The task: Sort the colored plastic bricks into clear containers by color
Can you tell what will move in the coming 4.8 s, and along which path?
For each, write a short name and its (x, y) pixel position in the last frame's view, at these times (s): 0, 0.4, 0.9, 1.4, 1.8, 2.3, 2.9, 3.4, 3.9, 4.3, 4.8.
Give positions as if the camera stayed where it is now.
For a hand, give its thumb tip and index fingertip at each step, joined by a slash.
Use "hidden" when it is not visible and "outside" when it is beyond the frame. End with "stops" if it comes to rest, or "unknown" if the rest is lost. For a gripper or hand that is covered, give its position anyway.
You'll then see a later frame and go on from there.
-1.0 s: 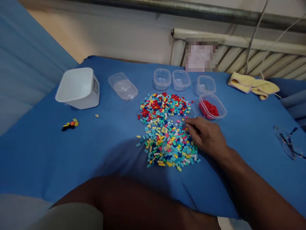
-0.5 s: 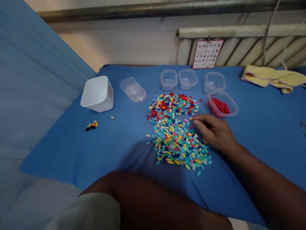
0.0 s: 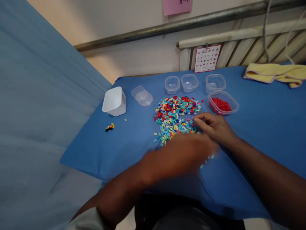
pile of mixed colored plastic bricks: (177, 124) (177, 124) (183, 132) (184, 133) (180, 131) (182, 133) (181, 131) (182, 131) (181, 130) (171, 131) (177, 130)
right hand: (194, 120)/(194, 123) (193, 120)/(193, 124) (191, 121)/(190, 124) (190, 121)/(189, 124) (190, 122)/(188, 124) (190, 121)/(188, 124) (190, 122)/(189, 125) (190, 124)/(186, 127) (192, 149)/(191, 129) (164, 152)/(165, 130) (191, 125)/(184, 127)

